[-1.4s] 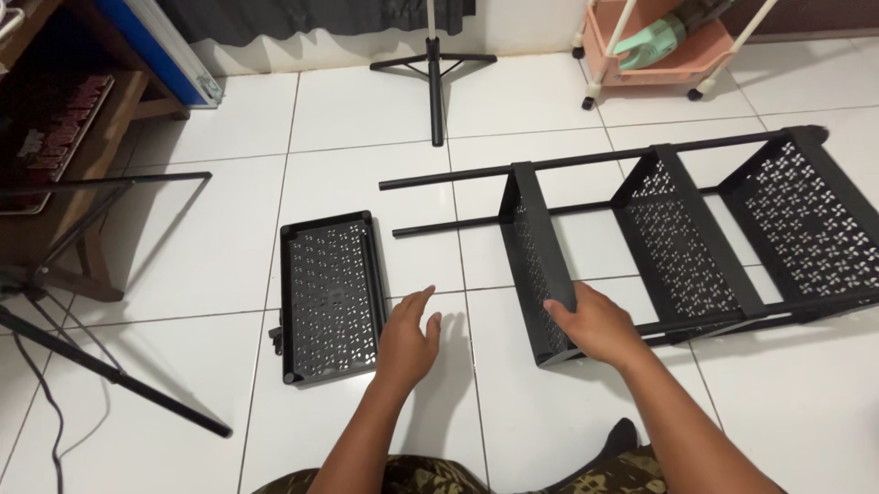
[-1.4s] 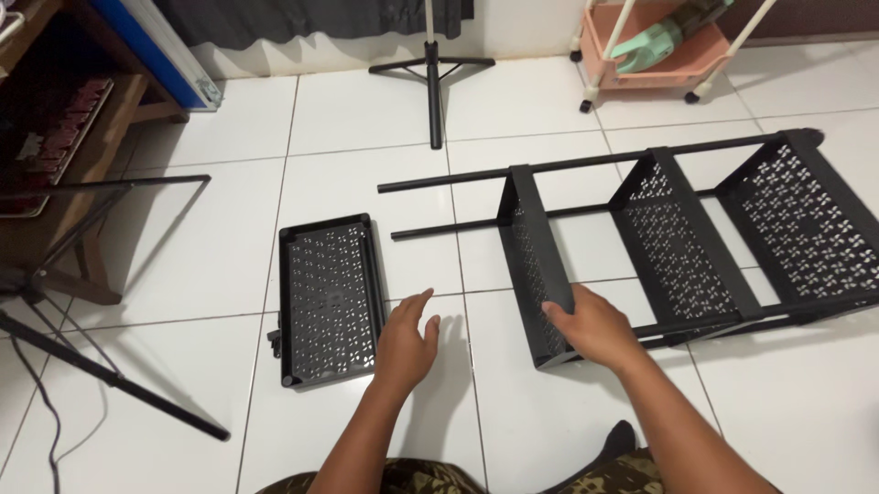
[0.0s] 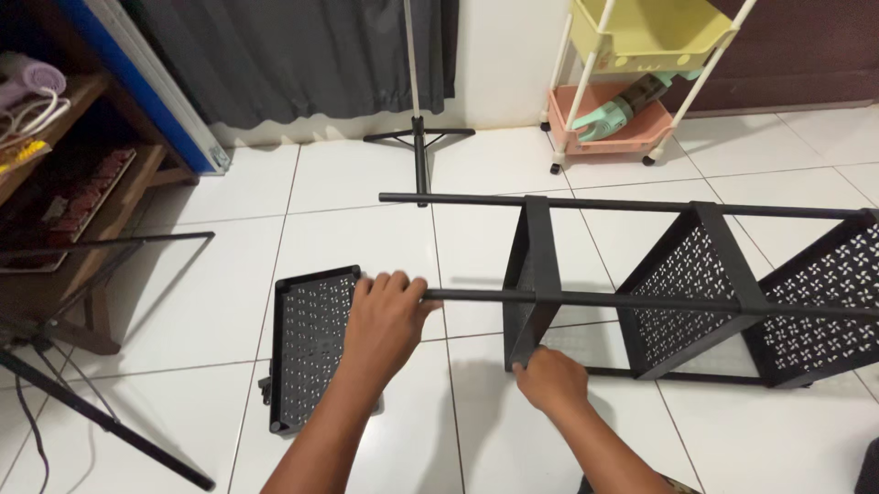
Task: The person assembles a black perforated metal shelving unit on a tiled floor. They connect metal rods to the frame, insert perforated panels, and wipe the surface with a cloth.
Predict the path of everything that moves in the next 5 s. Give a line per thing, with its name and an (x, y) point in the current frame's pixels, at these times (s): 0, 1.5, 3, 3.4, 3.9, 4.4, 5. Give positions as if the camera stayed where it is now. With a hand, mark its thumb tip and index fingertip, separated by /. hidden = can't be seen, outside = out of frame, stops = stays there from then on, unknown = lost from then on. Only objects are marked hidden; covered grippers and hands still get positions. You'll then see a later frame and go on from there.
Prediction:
black perforated shelving unit: (694, 292) (684, 284) (677, 284) (670, 279) (671, 280) (681, 285) (675, 291)
short black rod: (446, 295) (449, 309) (346, 297) (346, 332) (336, 320) hidden hidden
short black rod: (452, 199) (452, 199) (452, 199) (452, 199) (452, 199) (452, 199) (428, 234)
left hand: (440, 299)/(420, 289) (432, 322)/(421, 304) (330, 329)/(325, 319) (361, 370)/(339, 361) (373, 364)/(349, 329) (419, 245)/(404, 211) (418, 241)/(406, 244)
right hand: (517, 363)/(532, 364) (522, 317)/(542, 277) (525, 316)/(545, 278) (526, 316)/(546, 278) (523, 319)/(546, 281) (535, 328)/(546, 294) (536, 322)/(548, 296)

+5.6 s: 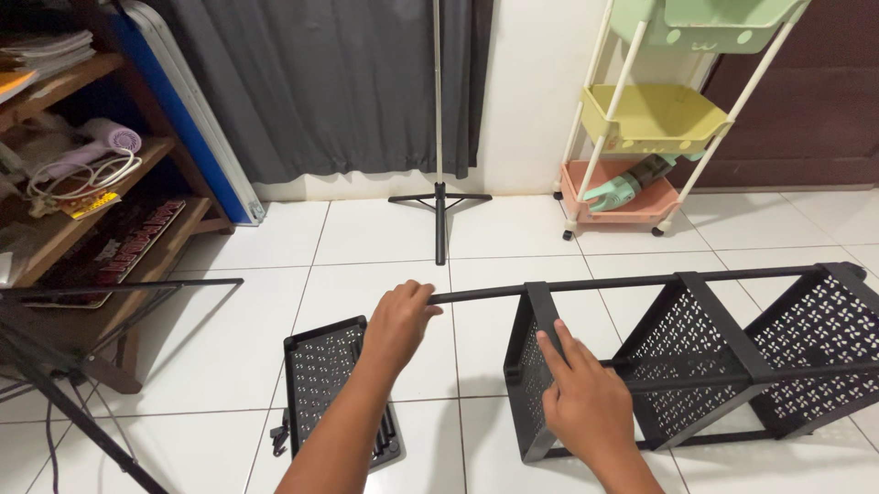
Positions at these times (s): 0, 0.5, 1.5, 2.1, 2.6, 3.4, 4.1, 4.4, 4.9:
black perforated shelving unit: (689, 361) (685, 359) (675, 351) (668, 352) (613, 356) (626, 349) stops
short black rod: (455, 296) (452, 298) (351, 387) (364, 397) stops
bunch of small black hooks: (279, 438) (279, 438) (279, 438) hidden hidden (262, 436) (339, 418) stops
left hand: (439, 310)/(430, 292) (426, 302)/(418, 304) (384, 430)/(360, 412) (290, 422)/(273, 404) (291, 447)/(288, 413) (283, 434)/(284, 432) (289, 419)/(287, 404) (292, 436)/(292, 417) (296, 405)/(297, 404)
right hand: (558, 389)/(541, 331) (555, 392)/(537, 331) (562, 385)/(547, 333) (565, 383)/(552, 333) (577, 376)/(564, 336) (586, 380)/(576, 338) (586, 382)/(576, 341) (592, 378)/(584, 343) (582, 379)/(578, 340)

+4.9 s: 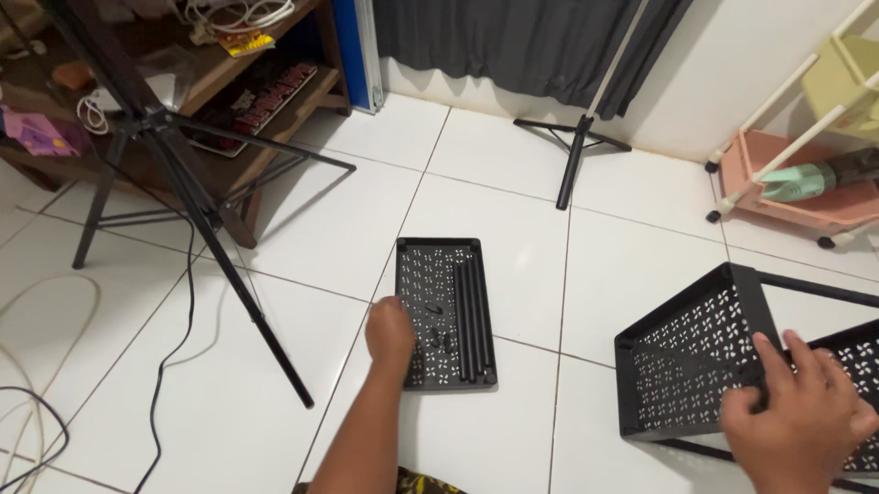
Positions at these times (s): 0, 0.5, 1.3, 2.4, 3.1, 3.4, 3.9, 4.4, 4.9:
black perforated shelving unit: (772, 373) (820, 389) (820, 389) (820, 389) (814, 399) (807, 395) (795, 403) (779, 380) (768, 373)
left hand: (401, 310)/(402, 309) (459, 351)/(442, 322) (462, 381)/(459, 352) (660, 422)/(662, 355) (721, 396)/(721, 376) (701, 390)/(710, 373) (666, 375)/(684, 360) (662, 360)/(674, 352) (649, 363)/(663, 345)
right hand: (749, 397)/(759, 353) (490, 379)/(501, 321) (483, 382)/(492, 326) (692, 418)/(749, 360) (740, 433)/(759, 380) (721, 402)/(725, 357) (676, 375)/(677, 375) (675, 361)/(670, 359) (678, 371)/(664, 370)

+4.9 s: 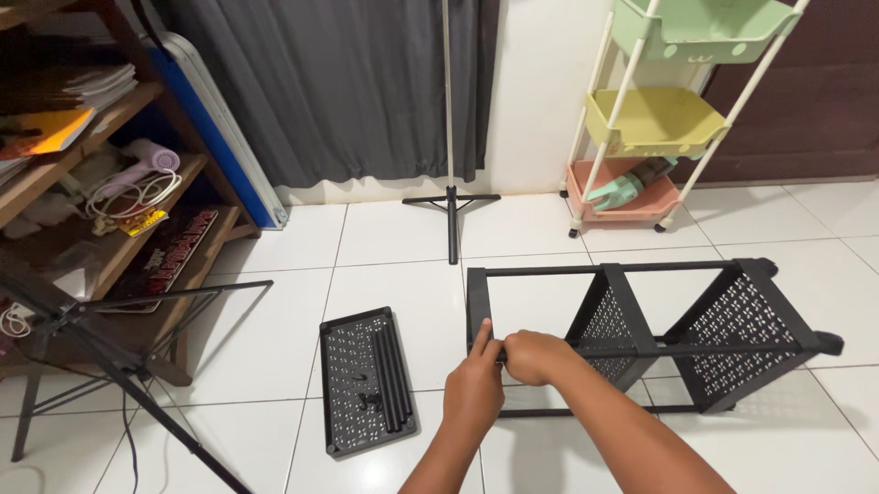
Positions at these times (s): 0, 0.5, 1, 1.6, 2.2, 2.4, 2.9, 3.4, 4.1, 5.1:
black perforated shelving unit: (621, 339) (624, 339) (622, 343) (620, 339) (624, 340) (621, 345) (612, 355) (619, 364) (621, 376) (621, 372)
left hand: (493, 368)/(496, 351) (492, 364)/(495, 352) (488, 366)/(492, 354) (488, 371)/(490, 351) (514, 394)/(494, 354) (507, 363)/(484, 322) (471, 341)/(451, 297) (477, 365)/(457, 317) (473, 352)/(465, 327) (476, 353)/(470, 326)
right hand: (520, 366)/(515, 368) (510, 356)/(509, 353) (515, 370)/(513, 374) (516, 360)/(509, 350) (557, 367)/(567, 369) (564, 379)/(564, 368) (515, 353)/(510, 344) (473, 329)/(471, 317) (480, 332)/(486, 337) (483, 332)/(487, 333)

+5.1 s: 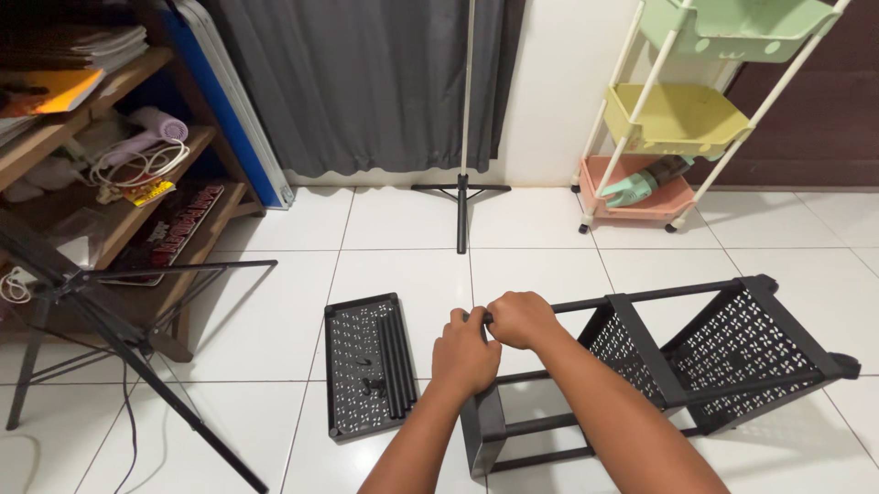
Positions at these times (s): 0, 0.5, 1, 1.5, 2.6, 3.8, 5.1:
black perforated shelving unit: (632, 373) (636, 370) (637, 371) (632, 369) (633, 371) (635, 368) (611, 326)
left hand: (491, 346)/(485, 318) (492, 344)/(483, 317) (492, 345)/(484, 314) (490, 340)/(478, 312) (489, 343)/(476, 310) (485, 341)/(469, 303) (494, 337)/(482, 339)
right hand: (497, 325)/(500, 326) (497, 319)/(502, 321) (499, 325)/(503, 326) (494, 325)/(501, 325) (488, 320)/(493, 317) (505, 437)/(519, 423) (515, 443)/(523, 404)

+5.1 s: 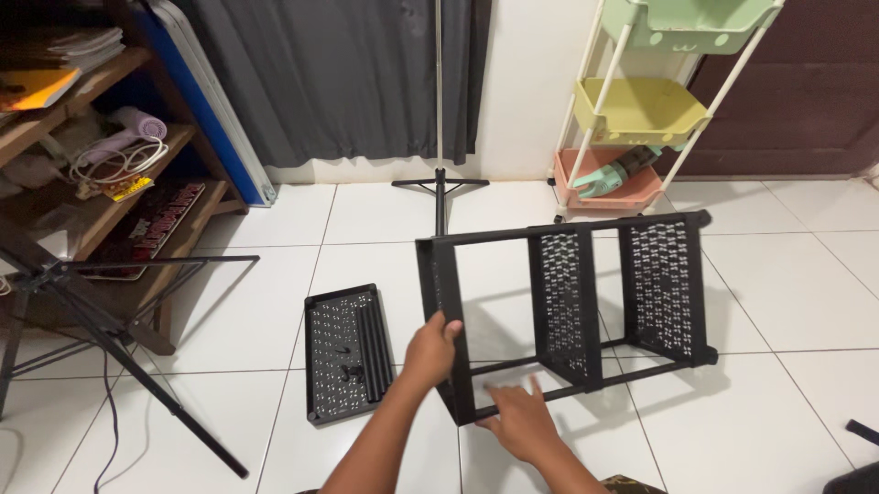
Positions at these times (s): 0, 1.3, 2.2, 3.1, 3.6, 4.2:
black perforated shelving unit: (566, 307) (559, 334) (564, 334) stops
left hand: (456, 321)/(447, 324) (441, 365)/(444, 380) (446, 364)/(445, 384) (444, 365)/(443, 387) (443, 361)/(442, 385) (451, 409)/(445, 405)
right hand: (479, 422)/(487, 386) (452, 398)/(462, 394) (456, 397)/(470, 393) (458, 398)/(471, 391) (467, 393)/(466, 381) (478, 411)/(467, 400)

